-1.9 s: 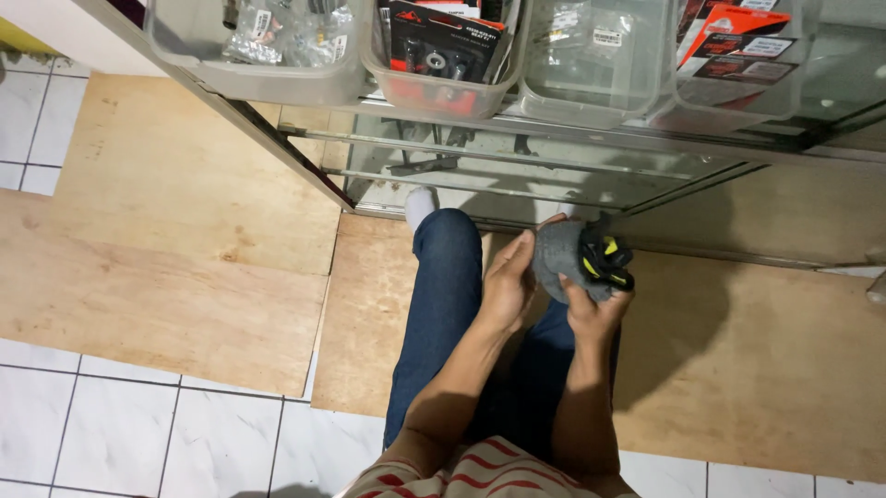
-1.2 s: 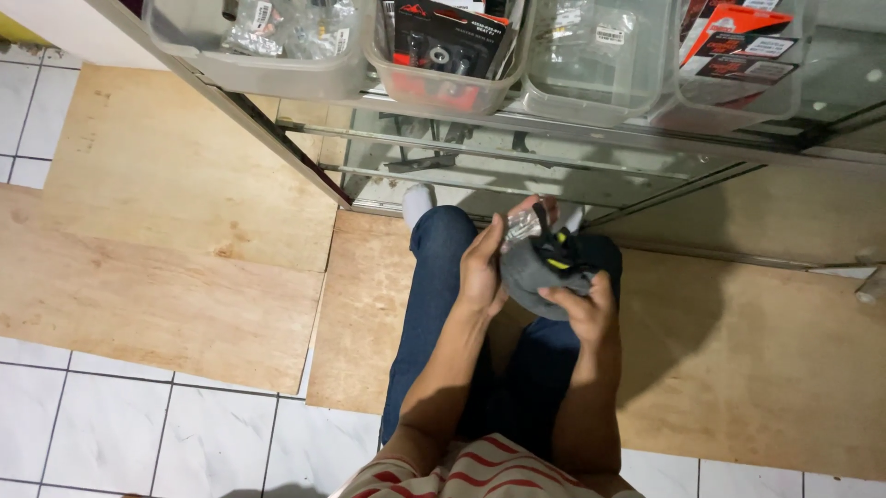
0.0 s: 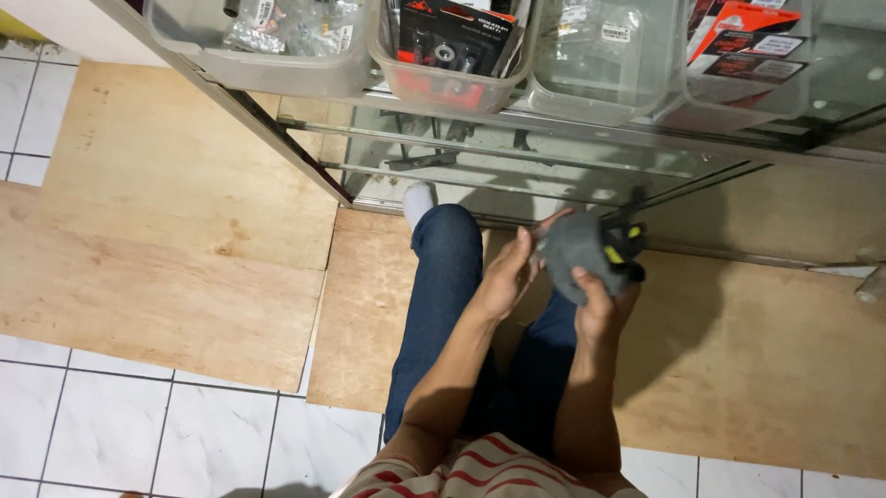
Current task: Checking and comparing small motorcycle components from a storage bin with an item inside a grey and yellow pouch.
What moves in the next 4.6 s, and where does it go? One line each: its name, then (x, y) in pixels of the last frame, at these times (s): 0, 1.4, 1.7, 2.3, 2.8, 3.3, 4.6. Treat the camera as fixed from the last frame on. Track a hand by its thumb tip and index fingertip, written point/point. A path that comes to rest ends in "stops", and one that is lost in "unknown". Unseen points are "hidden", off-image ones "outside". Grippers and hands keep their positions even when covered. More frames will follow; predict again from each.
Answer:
grey, black and yellow cloth pouch: (590, 253) (595, 251) (561, 264) (593, 253) (589, 259) (567, 321) (644, 224)
small clear packet of metal parts: (539, 242) (542, 230) (542, 216) (543, 238) hidden hidden (583, 210)
left hand: (520, 228)/(565, 221) (513, 227)/(553, 202) (515, 227)/(547, 203) (534, 231)/(558, 214) (536, 233)/(570, 220) (524, 295)/(547, 300) (573, 194)/(601, 183)
right hand: (578, 274)/(599, 245) (578, 267)/(597, 245) (552, 279)/(571, 250) (579, 269)/(592, 253) (574, 276)/(589, 259) (566, 342)/(572, 322) (624, 249)/(641, 230)

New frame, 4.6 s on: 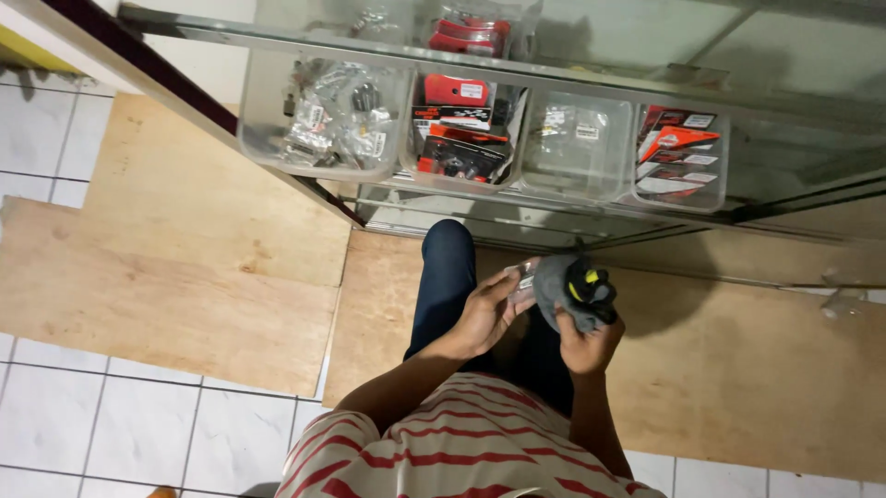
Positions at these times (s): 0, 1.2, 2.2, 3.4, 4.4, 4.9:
grey, black and yellow cloth pouch: (573, 289) (573, 304) (554, 307) (578, 307) (569, 314) (576, 308)
small clear packet of metal parts: (522, 282) (557, 274) (554, 277) (560, 278) stops
left hand: (513, 272)/(538, 260) (534, 277)/(562, 266) (524, 278)/(558, 270) (540, 280)/(568, 263) stops
right hand: (557, 308)/(570, 294) (569, 321)/(590, 303) (553, 331)/(564, 307) (570, 331)/(573, 317) (568, 334)/(574, 315) (575, 332)/(581, 314)

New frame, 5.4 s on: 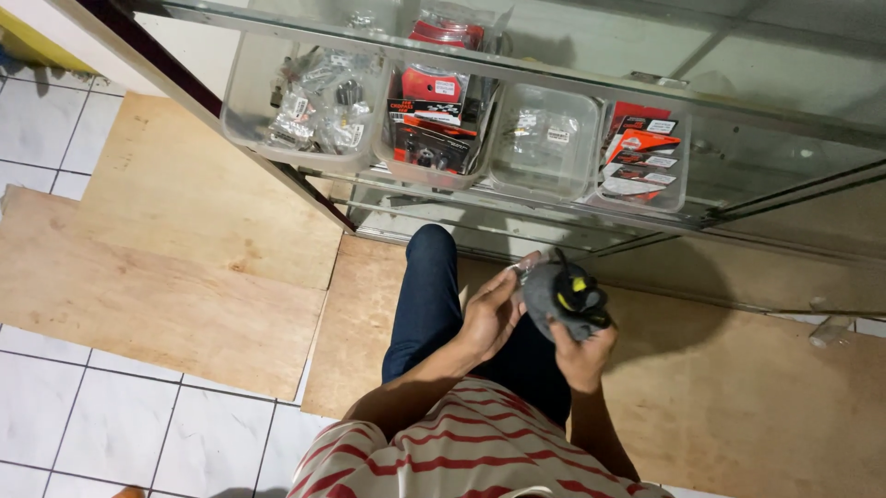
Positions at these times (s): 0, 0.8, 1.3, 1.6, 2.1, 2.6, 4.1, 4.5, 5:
grey, black and yellow cloth pouch: (563, 296) (562, 299) (550, 306) (565, 300) (550, 305) (549, 308) (585, 315) (561, 304) (553, 295)
small clear packet of metal parts: (525, 270) (530, 267) (528, 269) (527, 269) (526, 270) (532, 270) (567, 120) (537, 131) (537, 131)
left hand: (511, 272)/(538, 257) (508, 269)/(536, 261) (510, 275)/(536, 269) (514, 284)/(544, 291) (504, 275)/(535, 261) (517, 281)/(534, 263) (560, 162)/(592, 138) (588, 487)/outside (545, 429)/(591, 477)
right hand: (557, 314)/(568, 304) (551, 324)/(570, 305) (543, 329)/(559, 313) (556, 316)/(566, 307) (548, 324)/(554, 312) (550, 325)/(557, 313) (575, 329)/(578, 322) (555, 326)/(558, 320) (547, 311)/(554, 306)

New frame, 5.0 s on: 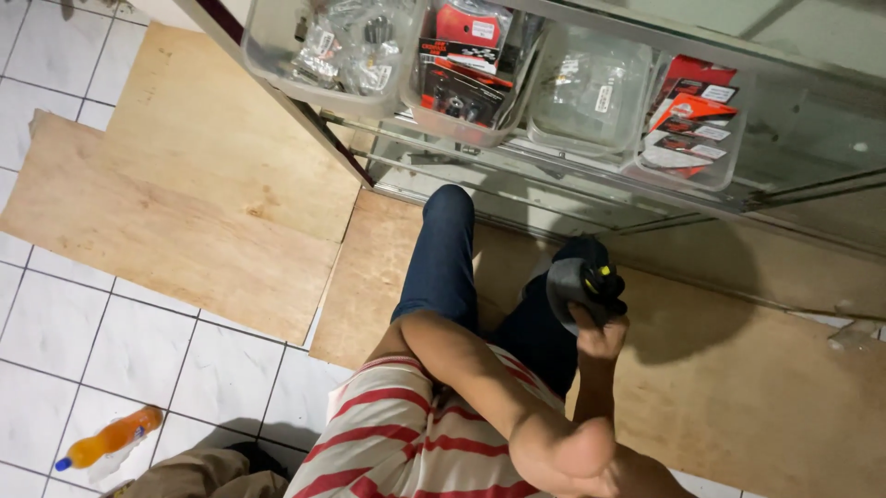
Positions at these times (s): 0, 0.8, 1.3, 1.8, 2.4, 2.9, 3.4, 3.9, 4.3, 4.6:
grey, black and yellow cloth pouch: (584, 286) (575, 277) (568, 289) (567, 287) (570, 294) (580, 304) (583, 293) (581, 288) (531, 298) (592, 294)
small clear packet with brass part: hidden hidden hidden hidden hidden hidden hidden (484, 251) (514, 252) (516, 263)
left hand: (586, 450)/outside (596, 436)/outside outside (516, 429)/(541, 393) (409, 193)/(398, 197) unknown
right hand: (576, 302)/(584, 297) (564, 299)/(574, 296) (560, 302)/(565, 294) (556, 304)/(557, 300) (558, 309)/(564, 299) (569, 318)/(574, 312) (575, 307)/(577, 304) (566, 301)/(576, 291) (539, 310)/(543, 291) (592, 297)/(606, 277)

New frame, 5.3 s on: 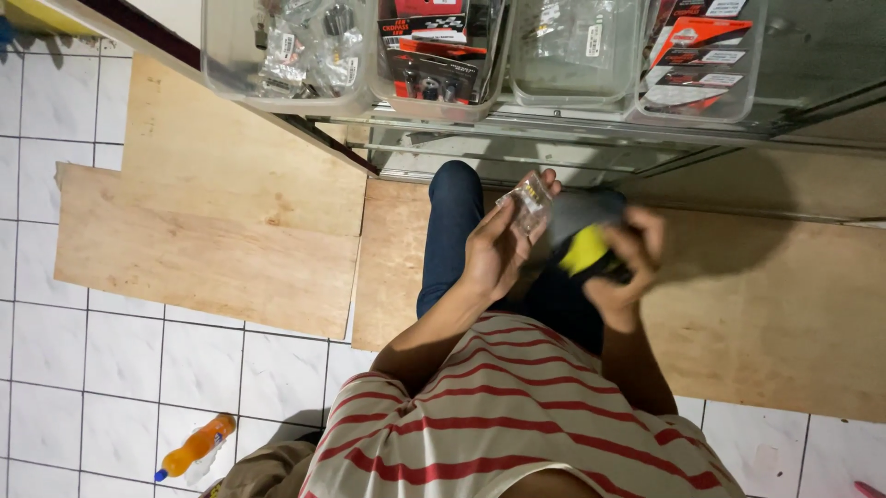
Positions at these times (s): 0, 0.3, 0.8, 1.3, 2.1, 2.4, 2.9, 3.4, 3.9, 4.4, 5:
grey, black and yellow cloth pouch: (587, 239) (568, 245) (574, 231) (612, 211) (579, 247) (606, 243) (572, 254) (555, 255) (571, 232) (575, 249) (556, 256)
small clear packet with brass part: (529, 202) (535, 201) (541, 211) (545, 219) (535, 210) (529, 209) (532, 207) (533, 210) (537, 205) (540, 199) (546, 201)
left hand: (509, 198)/(539, 173) (512, 204)/(549, 181) (526, 209)/(557, 196) (527, 209)/(556, 199) (515, 198)/(551, 194) (512, 197)/(546, 190) (516, 197)/(545, 189) (513, 197)/(548, 193) (514, 201)/(552, 202) (522, 204)/(555, 186) (521, 206)/(556, 187)
right hand: (588, 248)/(601, 228) (561, 251)/(580, 233) (564, 260)/(601, 231) (600, 226)/(642, 211) (574, 262)/(592, 239) (591, 277)/(601, 246) (578, 272)/(590, 249) (558, 265)/(571, 245) (562, 253)/(578, 229) (572, 261)/(586, 241) (579, 260)/(590, 234)

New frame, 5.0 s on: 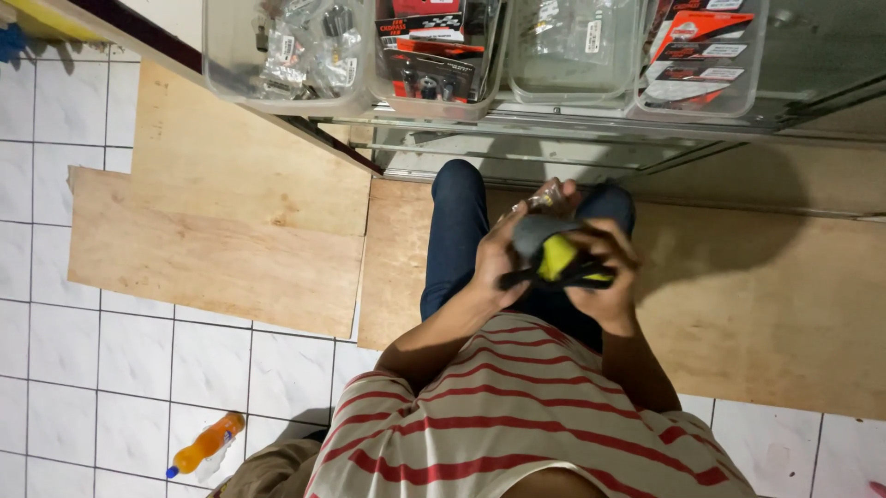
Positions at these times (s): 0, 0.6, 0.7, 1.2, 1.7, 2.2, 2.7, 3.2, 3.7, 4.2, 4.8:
grey, black and yellow cloth pouch: (556, 252) (582, 240) (582, 235) (592, 225) (590, 222) (614, 224) (611, 209) (591, 224) (580, 238) (569, 257) (582, 235)
small clear packet with brass part: (545, 196) (541, 210) (540, 212) (537, 222) (534, 226) (545, 228) (530, 207) (528, 205) (537, 208) (549, 210) (539, 218)
left hand: (520, 202)/(555, 182) (528, 211)/(557, 195) (530, 216)/(555, 202) (527, 206)/(555, 200) (524, 207)/(548, 204) (530, 213)/(558, 211) (507, 195)/(540, 184) (506, 193)/(544, 182) (517, 200)/(554, 189) (525, 200)/(566, 190) (520, 199)/(563, 188)
right hand: (580, 255)/(591, 228) (577, 243)/(603, 220) (572, 249)/(595, 224) (594, 247)/(627, 226) (592, 246)/(621, 218) (602, 246)/(609, 227) (593, 217)/(613, 208) (601, 234)/(597, 212) (571, 241)/(585, 230) (560, 258)/(572, 244) (579, 240)/(591, 226)

